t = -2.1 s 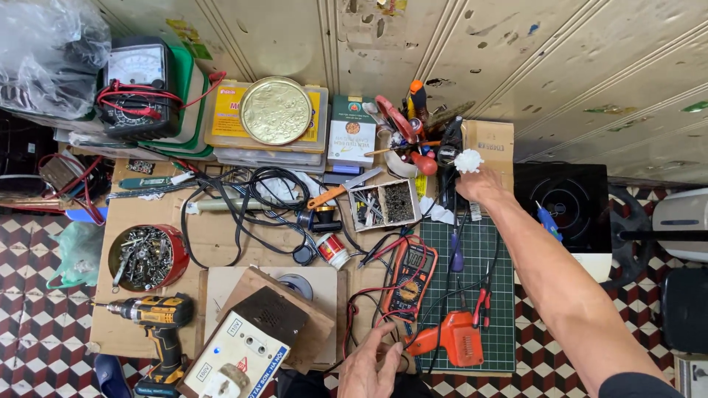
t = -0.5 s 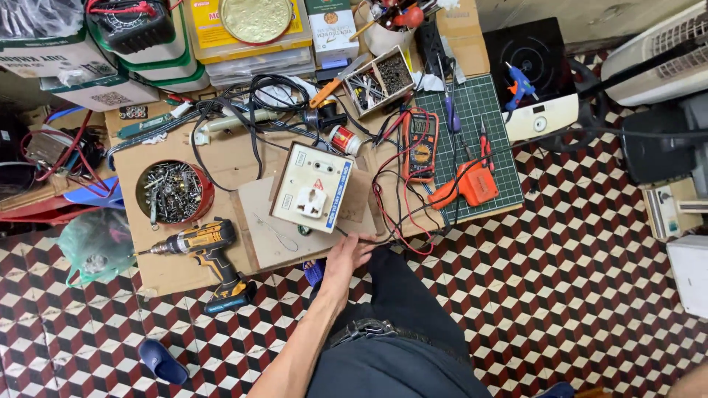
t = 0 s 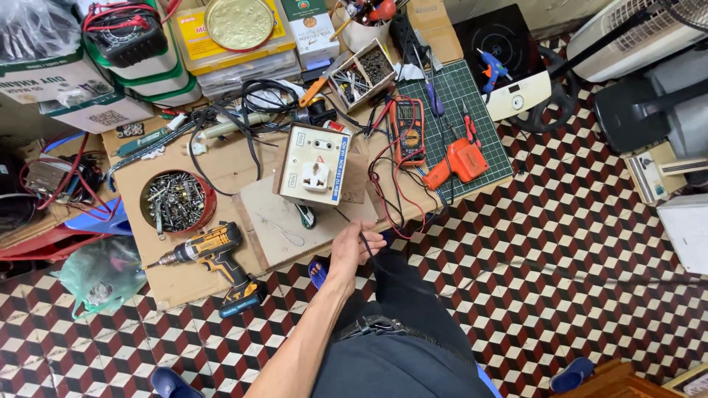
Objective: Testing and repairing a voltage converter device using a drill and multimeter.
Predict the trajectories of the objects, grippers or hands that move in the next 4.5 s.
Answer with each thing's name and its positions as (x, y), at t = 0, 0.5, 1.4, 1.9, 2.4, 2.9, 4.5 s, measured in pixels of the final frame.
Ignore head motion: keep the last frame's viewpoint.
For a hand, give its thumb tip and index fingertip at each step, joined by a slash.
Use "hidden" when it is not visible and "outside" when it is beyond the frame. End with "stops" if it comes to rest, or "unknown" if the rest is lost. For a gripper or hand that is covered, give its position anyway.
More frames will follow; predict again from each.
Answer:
voltage converter box with power cord: (313, 166) (313, 166) (313, 166) (313, 166) (308, 179) (323, 206) outside
left hand: (351, 218)/(370, 226) (355, 229)/(365, 224) (315, 241)/(326, 223) (266, 241)/(291, 233) (268, 193)/(322, 196) (279, 207)/(318, 205) outside

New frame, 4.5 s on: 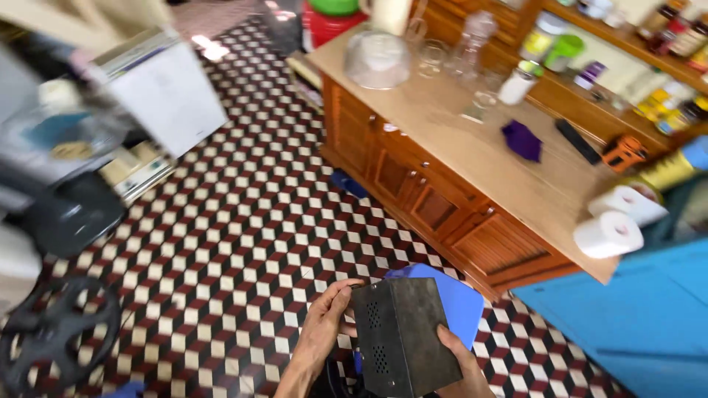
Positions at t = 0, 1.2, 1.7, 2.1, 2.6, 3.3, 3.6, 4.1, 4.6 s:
voltage converter box with power cord: (405, 335) (682, 274) outside outside outside outside outside hidden hidden
left hand: (345, 288)/(360, 285) (642, 288)/(633, 263) (687, 288)/(693, 280) outside (692, 272)/(695, 281) (580, 285)/(570, 292) (556, 331)/(538, 341) outside outside
right hand: (441, 328)/(422, 321) (650, 331)/(625, 320) (692, 333)/(673, 330) outside/(687, 334) (673, 314)/(655, 326) (638, 280)/(675, 277) (608, 348)/(609, 350) outside outside

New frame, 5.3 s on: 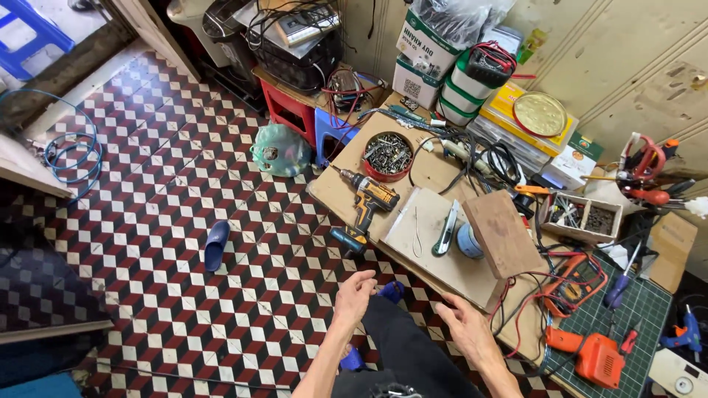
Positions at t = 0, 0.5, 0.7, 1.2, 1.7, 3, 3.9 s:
black cable with green and blue plugs: (470, 164) (470, 164) (470, 164) (470, 164) (470, 164) (470, 164) (536, 65)
left hand: (371, 283)/(372, 274) (358, 235)/(358, 232) (365, 221)/(364, 220) (372, 170)/(371, 173) (393, 160)/(389, 157) (393, 135)/(396, 130) (459, 80)/(457, 58)
right hand: (439, 306)/(445, 295) (420, 255)/(422, 250) (417, 249)/(421, 247) (416, 243)/(422, 248) (400, 220)/(408, 227) (431, 178)/(429, 187) (553, 54)/(557, 55)

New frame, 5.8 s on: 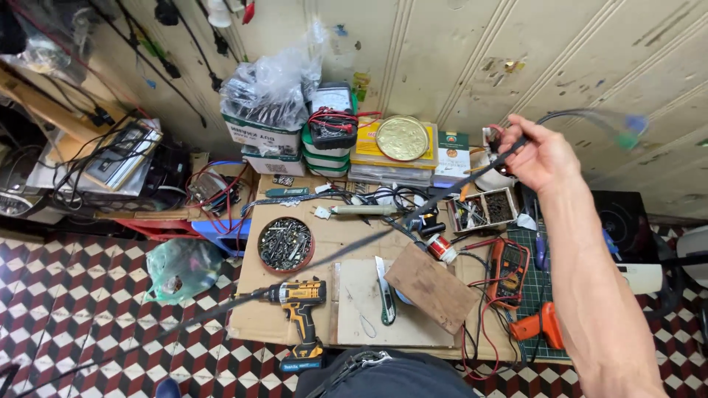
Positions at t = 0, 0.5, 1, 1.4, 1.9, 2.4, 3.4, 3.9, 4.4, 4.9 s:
black cable with green and blue plugs: (371, 238) (382, 240) (377, 256) (389, 204) (402, 200) (351, 199) (364, 209) (408, 211) (390, 207) (404, 193)
right hand: (525, 119)/(513, 118) (565, 148)/(531, 149) (544, 144)/(515, 143) (515, 141)/(496, 135) (462, 168)/(447, 172) (399, 237)/(395, 231) (428, 280)/(429, 297) (473, 310)/(477, 293) (524, 333)/(519, 328) (501, 263)/(511, 270)

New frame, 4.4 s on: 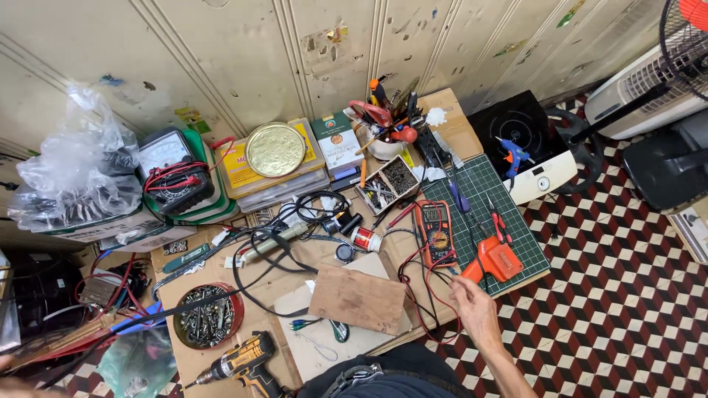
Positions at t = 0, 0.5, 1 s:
black cable with green and blue plugs: (254, 260) (256, 242) (255, 271)
red multimeter test probe with lead: (400, 216) (400, 216) (453, 203)
left hand: (21, 332)/(23, 320) (221, 302)/(229, 288) (332, 282)/(352, 285)
right hand: (456, 284)/(454, 278) (419, 220)/(431, 219) (404, 310)/(405, 293)

